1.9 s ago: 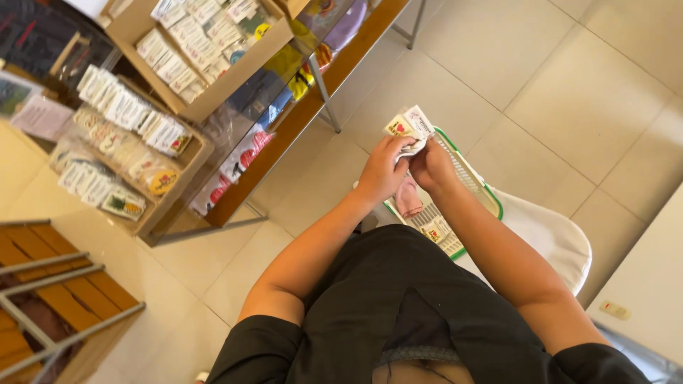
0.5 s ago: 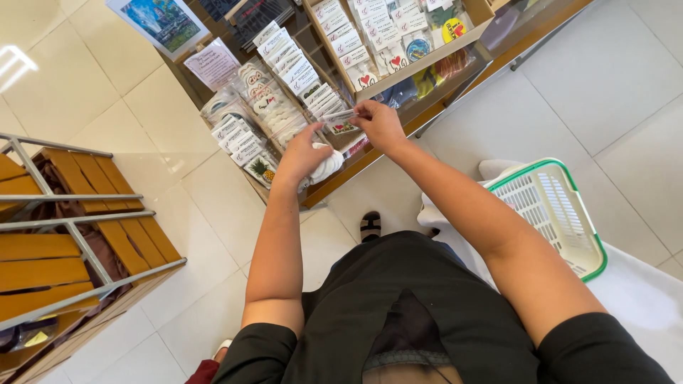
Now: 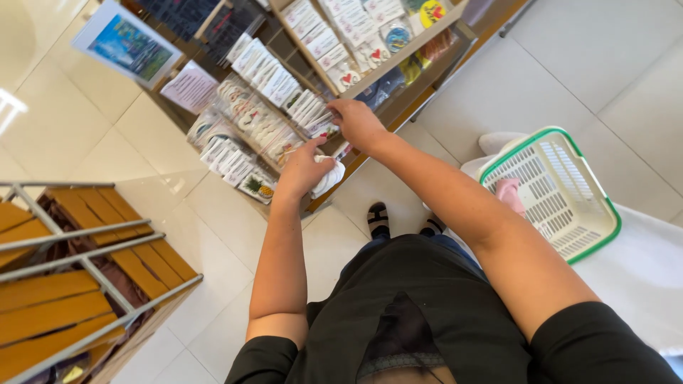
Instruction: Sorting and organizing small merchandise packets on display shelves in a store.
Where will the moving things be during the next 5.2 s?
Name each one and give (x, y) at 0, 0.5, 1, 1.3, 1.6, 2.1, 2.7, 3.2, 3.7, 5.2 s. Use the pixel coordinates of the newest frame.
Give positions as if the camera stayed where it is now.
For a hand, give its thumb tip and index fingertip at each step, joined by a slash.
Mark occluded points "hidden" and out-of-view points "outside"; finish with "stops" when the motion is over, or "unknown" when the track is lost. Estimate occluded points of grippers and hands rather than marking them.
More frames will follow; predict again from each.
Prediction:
white cleaning cloth: (330, 177) (472, 199) (554, 238) (564, 234) (552, 222) (544, 219) (542, 216) (580, 218) (651, 210) outside
souvenir packet with red heart: hidden (533, 237) (533, 237) (533, 237) (533, 237) (532, 233) (539, 231) (607, 218) outside outside
left hand: (334, 165)/(324, 143) (491, 192)/(489, 171) (571, 236)/(553, 229) (585, 234)/(569, 226) (571, 226)/(556, 216) (557, 224)/(549, 213) (557, 218)/(548, 210) (605, 218)/(594, 210) (680, 212)/(674, 208) outside
right hand: (336, 123)/(330, 111) (470, 173)/(468, 158) (570, 254)/(569, 248) (559, 253)/(560, 249) (539, 241)/(542, 236) (534, 240)/(547, 228) (549, 231)/(552, 230) (629, 223)/(625, 212) outside outside

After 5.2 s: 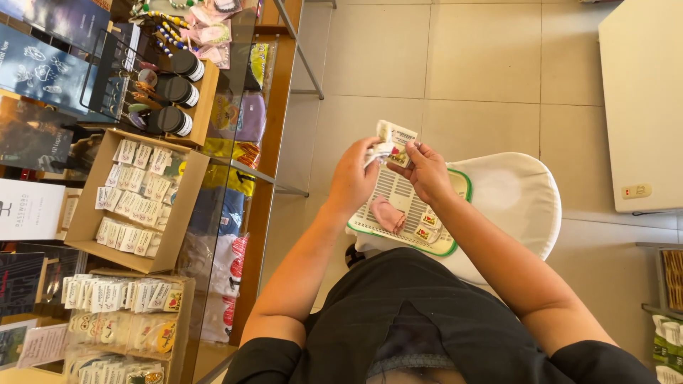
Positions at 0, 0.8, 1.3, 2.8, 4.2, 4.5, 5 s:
white cleaning cloth: (378, 153) (369, 171) (372, 142) (343, 163) (349, 136) (374, 145) (367, 149)
souvenir packet with red heart: (397, 144) (388, 142) (386, 150) (366, 159) (371, 147) (384, 152) (399, 146)
left hand: (377, 162)/(380, 139) (374, 158)/(368, 161) (370, 155)/(370, 131) (344, 162)/(342, 149) (341, 145)/(352, 132) (366, 149)/(379, 139) (360, 162)/(371, 144)
right hand: (412, 143)/(407, 143) (405, 142)/(402, 140) (396, 149)/(391, 144) (376, 153)/(376, 146) (380, 142)/(371, 142) (399, 138)/(374, 141) (424, 137)/(399, 134)

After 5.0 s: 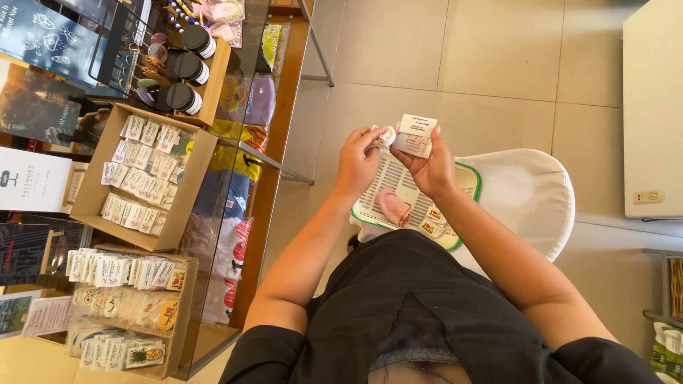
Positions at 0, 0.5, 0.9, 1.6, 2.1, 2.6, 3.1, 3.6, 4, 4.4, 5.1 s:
white cleaning cloth: (383, 138) (386, 160) (380, 160) (367, 130) (388, 139) (396, 152) (388, 171) (283, 214) (162, 275) (133, 317) (162, 312)
souvenir packet with red heart: (415, 137) (389, 147) (394, 159) (403, 159) (409, 153) (419, 164) (394, 174) (306, 191) (207, 229) (172, 268) (177, 273)
left hand: (375, 151)/(389, 132) (382, 156)/(382, 134) (380, 162)/(382, 140) (363, 137)/(379, 120) (395, 144)/(395, 146) (406, 149)/(404, 148) (382, 179)/(390, 169) (282, 226)/(283, 207) (157, 266)/(160, 261) (123, 299)/(122, 314) (145, 287)/(150, 279)
right hand: (442, 128)/(417, 124) (400, 144)/(389, 132) (393, 156)/(399, 145) (410, 148)/(411, 143) (418, 145)/(418, 135) (427, 152)/(426, 150) (390, 167)/(392, 164) (306, 192)/(309, 188) (200, 226)/(202, 219) (163, 269)/(162, 262) (176, 270)/(174, 270)

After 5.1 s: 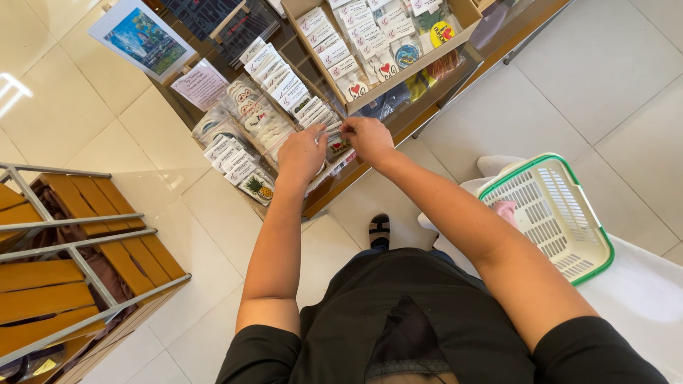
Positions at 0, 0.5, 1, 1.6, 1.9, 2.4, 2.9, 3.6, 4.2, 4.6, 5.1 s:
white cleaning cloth: (318, 171) hidden hidden hidden hidden hidden hidden (548, 222) (540, 244) (513, 254) (529, 260)
souvenir packet with red heart: (532, 255) (532, 255) (532, 255) (532, 255) (532, 255) (532, 255) (532, 255) (532, 255) (532, 255) (540, 252) (554, 256)
left hand: (325, 136)/(325, 131) (318, 133)/(317, 136) (312, 131)/(315, 136) (324, 132)/(317, 134) (319, 138)/(315, 137) (318, 133)/(313, 130) (334, 130)/(326, 110) (565, 202)/(567, 206) (547, 243)/(554, 235) (523, 249)/(515, 243) (541, 253)/(534, 248)
right hand: (345, 140)/(344, 138) (346, 134)/(344, 133) (344, 130)/(353, 123) (334, 137)/(338, 119) (332, 141)/(348, 123) (333, 141)/(345, 120) (347, 143)/(349, 124) (525, 244)/(522, 239) (539, 259)/(540, 257) (540, 261)/(540, 261) (555, 257)/(551, 263)

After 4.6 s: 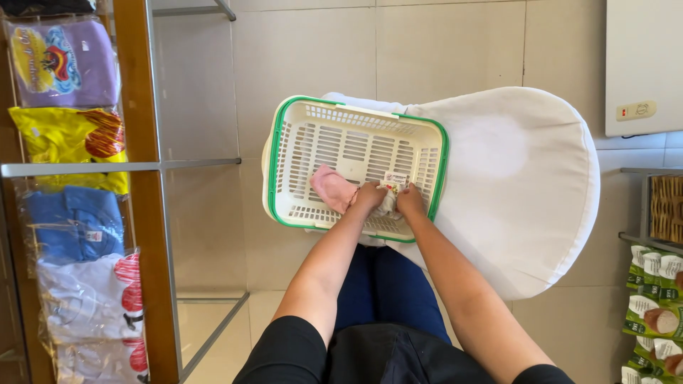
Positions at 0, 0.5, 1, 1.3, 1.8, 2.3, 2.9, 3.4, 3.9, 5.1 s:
white cleaning cloth: (386, 199) (388, 206) (347, 230) (328, 257) (159, 317) (67, 360) (218, 336) (364, 281) (442, 238) (492, 270)
souvenir packet with red heart: (395, 183) (399, 184) (403, 199) (365, 232) (256, 222) (202, 219) (299, 247) (393, 235) (473, 227) (501, 257)
left hand: (386, 190)/(381, 186) (388, 193)/(384, 189) (346, 198)/(343, 189) (323, 263)/(336, 237) (124, 326)/(157, 300) (41, 362)/(82, 346) (187, 330)/(232, 332) (342, 280)/(388, 265) (428, 234)/(429, 197) (459, 269)/(517, 256)
right hand: (403, 191)/(409, 184) (401, 185)/(411, 186) (406, 199)/(406, 191) (389, 219)/(372, 216) (280, 223)/(260, 219) (234, 222)/(213, 221) (314, 251)/(307, 235) (416, 242)/(407, 227) (481, 227)/(490, 192) (554, 227)/(482, 215)

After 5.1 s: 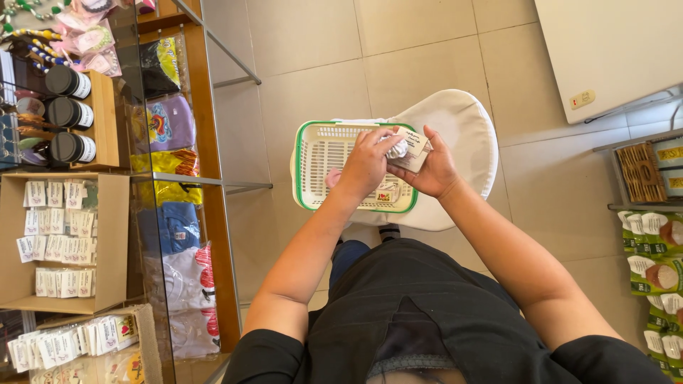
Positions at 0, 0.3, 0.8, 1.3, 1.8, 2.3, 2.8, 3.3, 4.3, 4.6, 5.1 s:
white cleaning cloth: (397, 146) (420, 152) (423, 156) (396, 157) (391, 163) (417, 157) (412, 168) (412, 160) (355, 166) (322, 183) (174, 304)
souvenir packet with red heart: (411, 149) (418, 141) (426, 141) (425, 145) (408, 161) (414, 170) (411, 153) (405, 147) (383, 157) (351, 174) (197, 255)
left hand: (383, 149)/(406, 136) (411, 154)/(431, 146) (418, 159)/(436, 152) (389, 159)/(410, 153) (390, 160)/(388, 146) (413, 155)/(427, 150) (404, 166)/(418, 161) (406, 159)/(421, 151) (353, 166)/(352, 150) (317, 185)/(311, 170) (134, 306)/(147, 283)
right hand: (430, 127)/(397, 130) (434, 124)/(402, 131) (441, 125)/(408, 126) (443, 125)/(412, 119) (414, 148)/(411, 148) (413, 163)/(410, 157) (421, 150)/(420, 146) (416, 147)/(419, 146) (395, 150)/(394, 149) (353, 175)/(357, 169) (202, 254)/(207, 244)

